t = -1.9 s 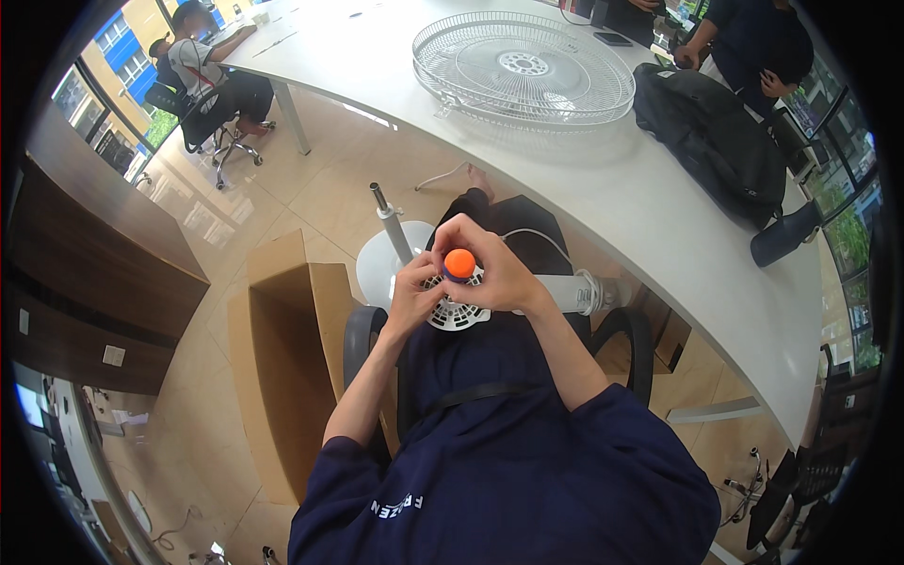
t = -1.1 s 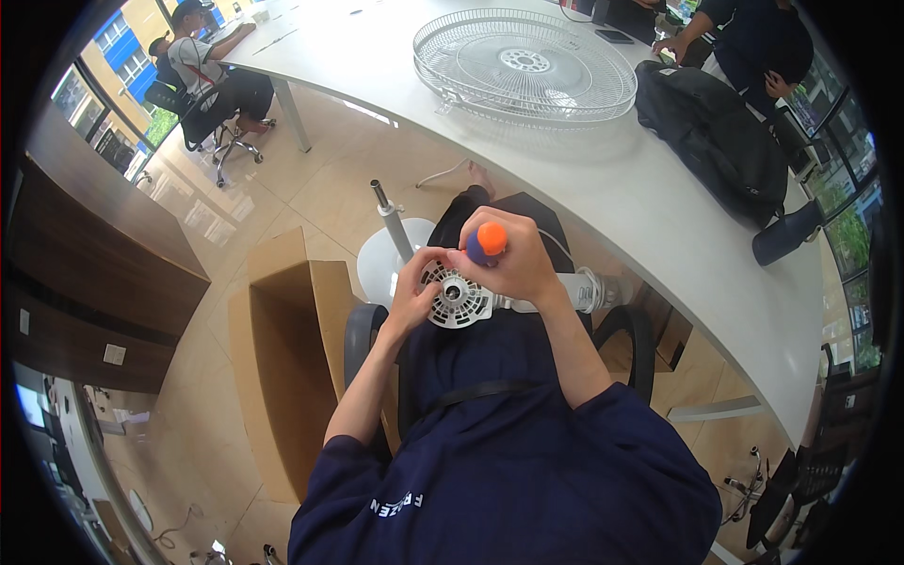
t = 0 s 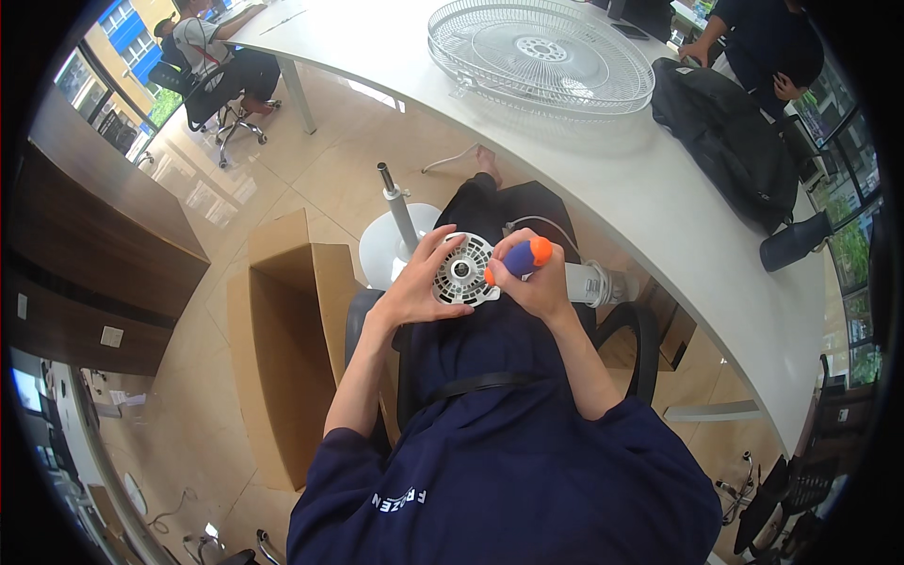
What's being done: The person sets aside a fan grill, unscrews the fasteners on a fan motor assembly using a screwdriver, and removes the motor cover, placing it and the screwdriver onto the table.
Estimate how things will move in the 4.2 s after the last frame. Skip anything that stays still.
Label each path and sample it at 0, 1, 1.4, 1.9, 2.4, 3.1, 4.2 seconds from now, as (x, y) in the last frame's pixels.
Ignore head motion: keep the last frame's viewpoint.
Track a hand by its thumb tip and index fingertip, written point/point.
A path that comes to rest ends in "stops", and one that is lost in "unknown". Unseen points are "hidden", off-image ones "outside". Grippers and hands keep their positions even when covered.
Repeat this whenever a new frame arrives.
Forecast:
orange and blue screwdriver: (517, 263) (464, 276) (460, 267) (450, 266) (458, 270) (448, 267) (442, 272)
left hand: (466, 304)/(464, 236) (463, 298)/(468, 237) (456, 290)/(449, 248) (449, 294)/(451, 282) (455, 290)/(454, 283) (452, 290)/(451, 261) (455, 285)/(446, 256)
right hand: (492, 263)/(500, 258) (454, 293)/(445, 269) (447, 292)/(441, 269) (437, 296)/(433, 271) (426, 278)/(442, 273) (422, 283)/(426, 267) (420, 287)/(421, 270)

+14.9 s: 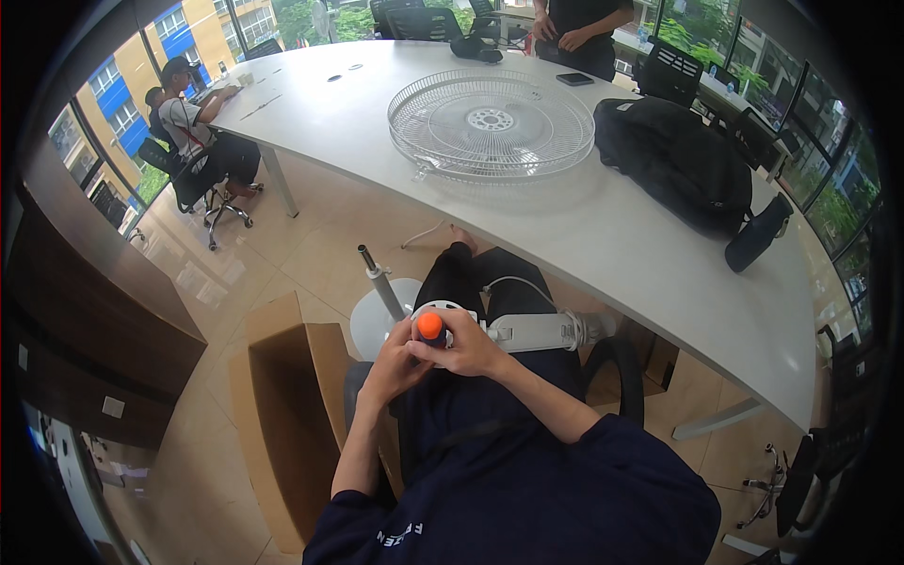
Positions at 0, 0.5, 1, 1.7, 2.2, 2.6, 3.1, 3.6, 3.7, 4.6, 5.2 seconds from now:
orange and blue screwdriver: (429, 329) (430, 335) (439, 339) (429, 336) (428, 338) (426, 338) (432, 333) (460, 297) (456, 292) (461, 290) (671, 259)
left hand: (435, 362)/(432, 327) (434, 361)/(436, 337) (439, 359)/(441, 337) (437, 360)/(439, 341) (436, 358)/(436, 339) (436, 356)/(434, 337) (423, 350)/(424, 314) (421, 333)/(418, 307) (421, 334)/(418, 307) (431, 343)/(430, 314) (426, 344)/(421, 313)
right hand: (410, 348)/(417, 335) (419, 356)/(417, 343) (413, 358)/(415, 342) (415, 357)/(411, 337) (413, 358)/(409, 337) (411, 358)/(408, 336) (412, 356)/(419, 342) (429, 303)/(444, 301) (424, 303)/(441, 299) (430, 297)/(447, 294) (667, 244)/(670, 245)

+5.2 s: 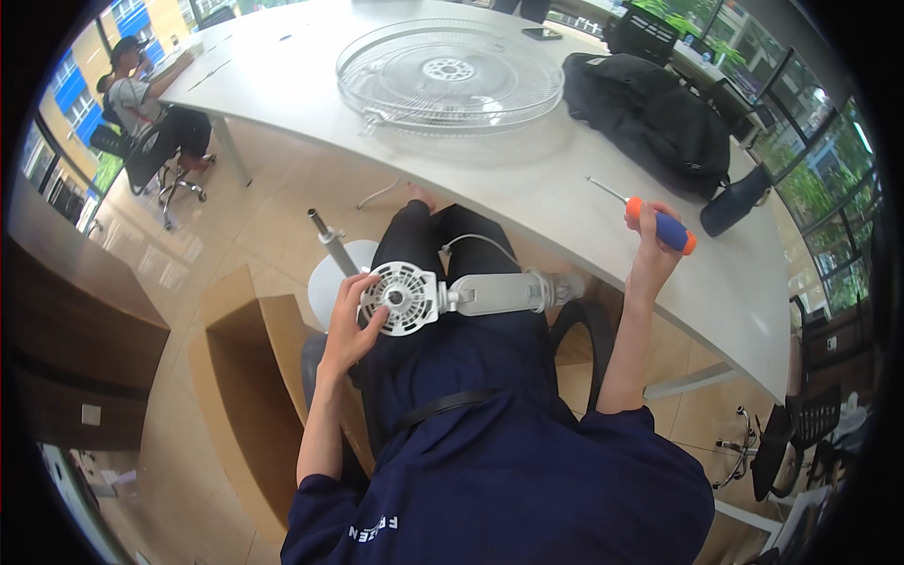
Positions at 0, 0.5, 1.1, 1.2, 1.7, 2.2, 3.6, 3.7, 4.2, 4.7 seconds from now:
orange and blue screwdriver: (650, 219) (653, 217) (594, 185) (551, 182) (596, 163) (579, 231) (396, 276) (397, 274) (383, 283) (385, 276)
small metal screw: (589, 178) (607, 194) (607, 194) (595, 188) (533, 162) hidden hidden hidden hidden hidden
right hand: (645, 202)/(648, 204) (644, 210)/(650, 208) (609, 176)/(587, 170) (573, 162)/(551, 168) (608, 145)/(604, 158) (591, 223)/(583, 215) (374, 290)/(383, 272) (377, 290)/(385, 271) (376, 303)/(373, 280) (355, 272)/(359, 265)

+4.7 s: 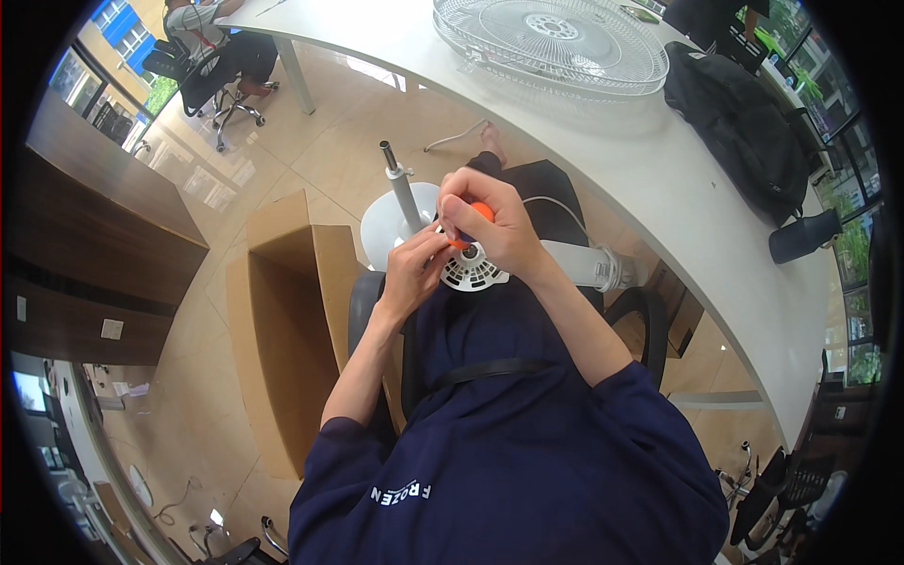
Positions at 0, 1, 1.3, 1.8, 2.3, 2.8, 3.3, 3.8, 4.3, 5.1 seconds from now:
orange and blue screwdriver: (470, 223) (443, 225) (449, 229) (457, 224) (455, 222) (459, 225) (454, 225) (446, 227) (450, 237) (457, 223)
right hand: (440, 213)/(443, 206) (419, 244)/(421, 231) (424, 250)/(419, 234) (430, 243)/(429, 226) (427, 241)/(428, 223) (427, 243)/(430, 227) (424, 244)/(428, 227) (420, 250)/(425, 234) (418, 258)/(421, 240) (421, 244)/(428, 227)

